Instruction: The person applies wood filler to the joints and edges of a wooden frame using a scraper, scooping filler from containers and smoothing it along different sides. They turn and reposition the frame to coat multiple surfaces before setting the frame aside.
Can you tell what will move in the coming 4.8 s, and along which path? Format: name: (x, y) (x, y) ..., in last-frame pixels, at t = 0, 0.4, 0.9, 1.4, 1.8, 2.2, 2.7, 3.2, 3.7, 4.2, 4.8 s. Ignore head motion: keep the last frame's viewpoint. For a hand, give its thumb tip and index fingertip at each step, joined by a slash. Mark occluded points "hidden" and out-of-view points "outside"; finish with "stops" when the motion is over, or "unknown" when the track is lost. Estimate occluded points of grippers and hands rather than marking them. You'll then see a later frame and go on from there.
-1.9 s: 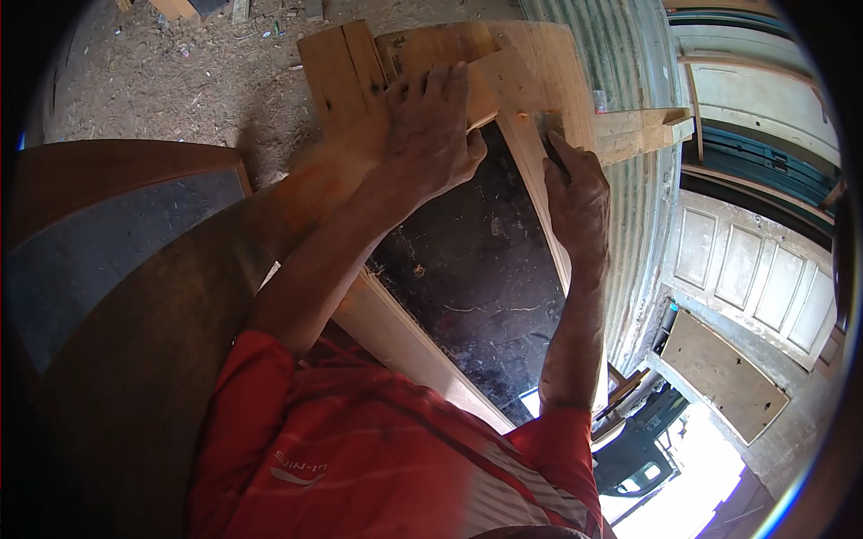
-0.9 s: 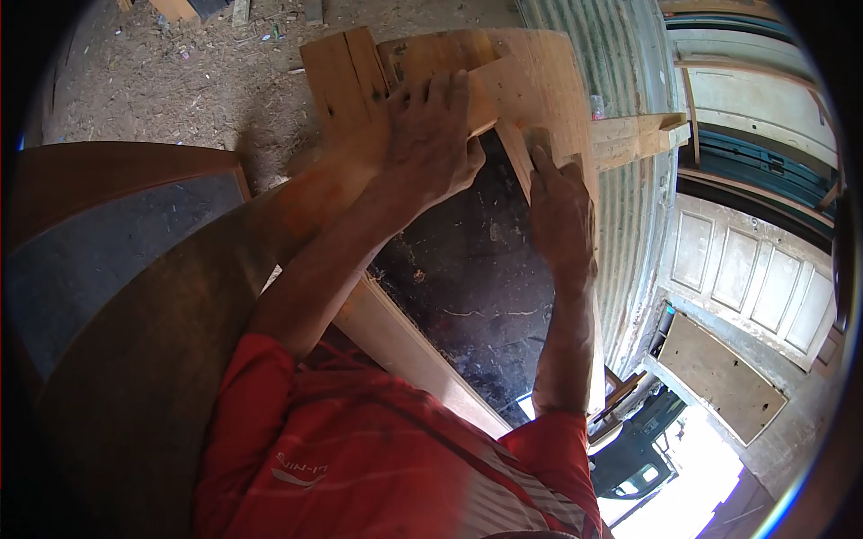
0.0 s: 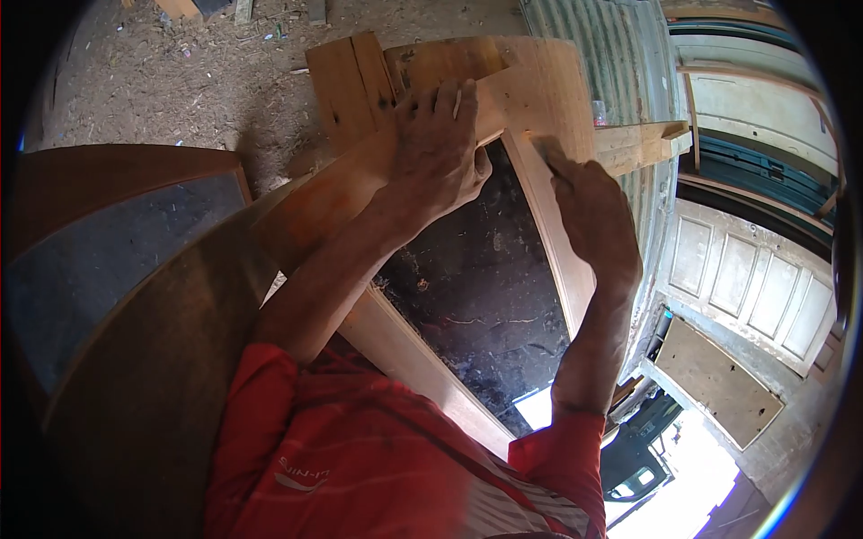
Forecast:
metal putty scraper: (550, 154) (529, 113) (521, 118) (527, 123) (515, 135) (545, 199) (596, 426) (574, 489) hidden hidden hidden
wooden frame with dark glass panel: (479, 283) (474, 280) (473, 281) (469, 283) (467, 284) (499, 324) (475, 284) stops
left hand: (472, 145)/(471, 83) (472, 147)/(470, 84) (473, 147)/(470, 83) (472, 147)/(470, 85) (473, 150)/(469, 84) (486, 153)/(492, 95) (523, 213)/(534, 158) (516, 396)/(527, 376) stops
right hand: (560, 179)/(556, 154) (534, 134)/(533, 112) (529, 148)/(527, 124) (529, 154)/(528, 127) (524, 162)/(519, 130) (539, 242)/(552, 217) (581, 440)/(585, 432) (570, 494)/(568, 494) (561, 465)/(560, 465) stops

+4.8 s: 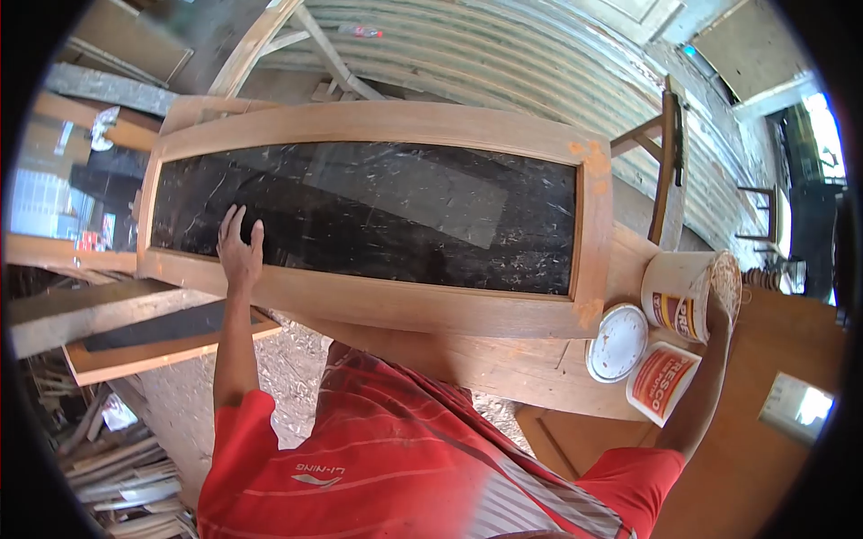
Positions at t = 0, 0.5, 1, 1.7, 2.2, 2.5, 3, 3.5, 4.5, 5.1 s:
metal putty scraper: hidden hidden (730, 307) (655, 221) (155, 166) (142, 160) (138, 168) (146, 165) (144, 159) (136, 199)
wooden frame with dark glass panel: (364, 212) (364, 212) (364, 212) (364, 212) (303, 199) (311, 203) (315, 200) (316, 200) (317, 193) (318, 204)
left hand: (258, 222)/(242, 207) (258, 224)/(244, 207) (255, 222)/(243, 207) (247, 231)/(228, 208) (135, 250)/(122, 246) (140, 248)/(128, 246) stops
right hand: (704, 285)/(710, 284) (713, 293)/(713, 296) (732, 324)/(725, 332) (651, 266)/(649, 238) (153, 166)/(159, 167) (144, 159)/(143, 157) (139, 165)/(141, 164) (145, 165)/(150, 160) (143, 158)/(149, 156) (137, 197)/(137, 196)

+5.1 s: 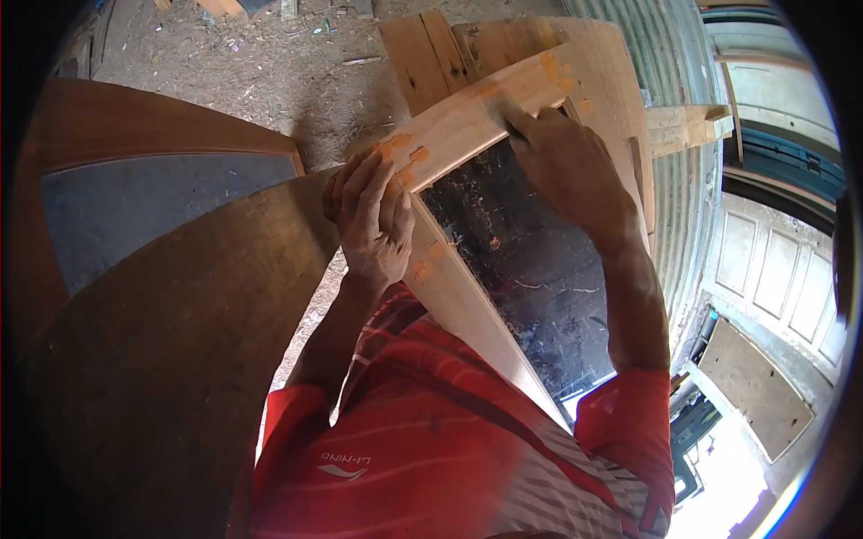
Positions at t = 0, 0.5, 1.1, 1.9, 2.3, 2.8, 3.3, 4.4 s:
metal putty scraper: (507, 117) (560, 107) (596, 106) (578, 119) (573, 253) (561, 454) (512, 488) (549, 481)
wooden frame with dark glass panel: (533, 263) (540, 256) (551, 263) (539, 262) (541, 283) (575, 380) (585, 406) (590, 402)
left hand: (405, 196)/(390, 163) (406, 194)/(393, 162) (407, 196)/(396, 164) (397, 198)/(387, 163) (406, 213)/(372, 164) (494, 407)/(535, 398) (510, 433)/(554, 437) (534, 435)/(567, 428)
right hand: (527, 137)/(512, 110) (568, 132)/(568, 102) (605, 133)/(602, 110) (584, 141)/(585, 118) (565, 288)/(573, 257) (549, 460)/(558, 450) (502, 490)/(510, 484) (542, 483)/(546, 477)

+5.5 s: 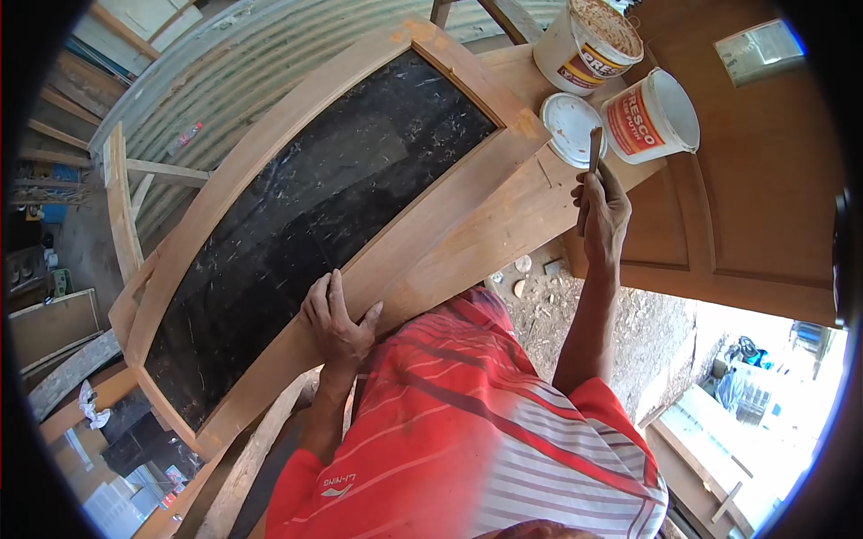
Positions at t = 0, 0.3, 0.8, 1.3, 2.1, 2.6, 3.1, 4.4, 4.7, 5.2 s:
metal putty scraper: (595, 152) (582, 132) (612, 107) (614, 105) (636, 47) (678, 83) (702, 98) (642, 30) stops
wooden frame with dark glass panel: (307, 216) (319, 205) (369, 167) (355, 151) stops
white round bucket lid: (570, 129) (570, 129) (570, 129) (570, 129) (573, 129) (595, 96) (608, 28) (603, 35) (604, 38) (610, 24)
left hand: (381, 305)/(337, 272) (384, 290)/(336, 262) (482, 209)/(452, 177) (594, 126)/(583, 73) (549, 108)/(542, 100) (554, 85)/(554, 70) outside outside outside outside
right hand: (591, 174)/(587, 161) (582, 153)/(579, 139) (613, 128)/(614, 110) (623, 119)/(620, 98) (652, 53)/(649, 50) (675, 94)/(673, 87) (699, 107)/(695, 101) (642, 40)/(639, 37) stops

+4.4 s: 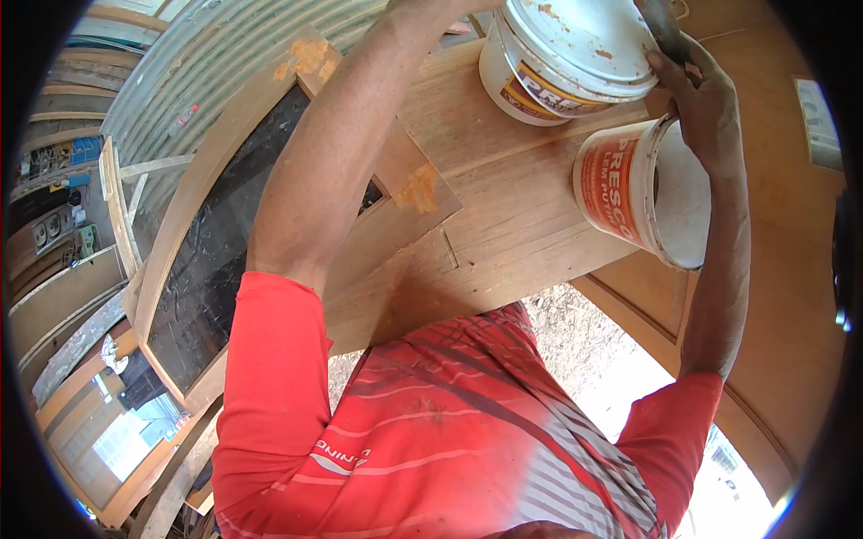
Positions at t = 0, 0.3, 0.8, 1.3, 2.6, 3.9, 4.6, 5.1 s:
metal putty scraper: (663, 32) (668, 22) (668, 22) (423, 160) (394, 221) (399, 241) (444, 310) (476, 245)
wooden frame with dark glass panel: (216, 243) (216, 243) (216, 243) (239, 266) (256, 339) (258, 328) (255, 341) (265, 315)
white round bucket lid: (587, 34) (591, 37) (577, 16) (573, 59) stops
left hand: outside outside outside (379, 277)/(326, 242) (401, 360)/(358, 338) (366, 332)/(339, 308) (337, 360)/(316, 340) (352, 329)/(332, 311)
right hand: (655, 54)/(657, 44) (661, 45)/(659, 38) (665, 48)/(660, 45) (436, 179)/(437, 171) (404, 233)/(401, 210) (432, 250)/(402, 234) (467, 328)/(461, 312) (503, 265)/(485, 256)

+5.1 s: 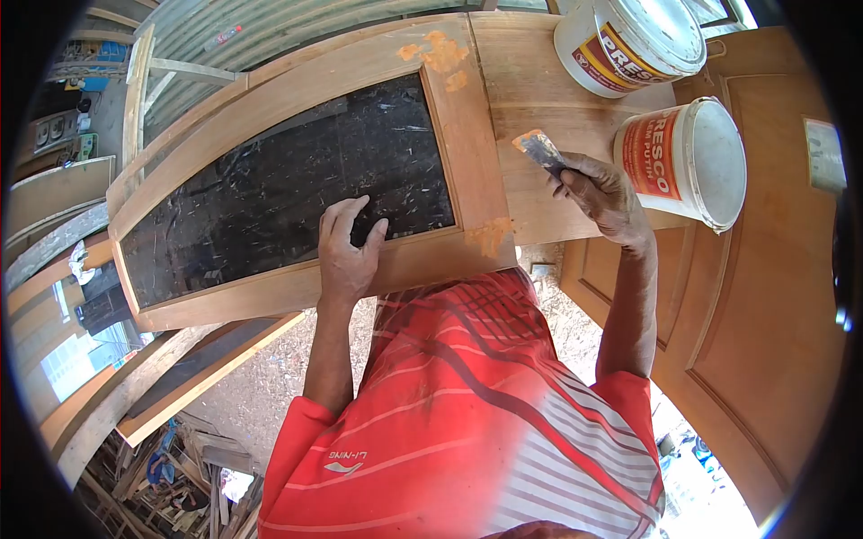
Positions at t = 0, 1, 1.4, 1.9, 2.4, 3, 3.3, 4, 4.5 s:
metal putty scraper: (543, 152) (522, 149) (519, 147) (530, 139) (529, 145) (532, 132) (531, 122) (448, 54) (402, 58)
wooden frame with dark glass panel: (286, 189) (278, 178) (289, 174) (285, 175) (281, 175) (286, 169) (283, 170) (261, 199) (261, 199)
left hand: (382, 224)/(366, 200) (495, 144)/(498, 123) (495, 146)/(499, 125) (492, 124)/(506, 107) (500, 133)/(503, 116) (502, 122)/(511, 106) (499, 111)/(512, 97) (318, 141)/(320, 119) (237, 202)/(234, 186)
right hand: (566, 175)/(548, 167) (535, 179)/(534, 157) (528, 175)/(529, 153) (537, 169)/(548, 141) (536, 171)/(542, 148) (535, 158)/(548, 131) (533, 150)/(547, 126) (465, 76)/(463, 47) (435, 80)/(407, 54)

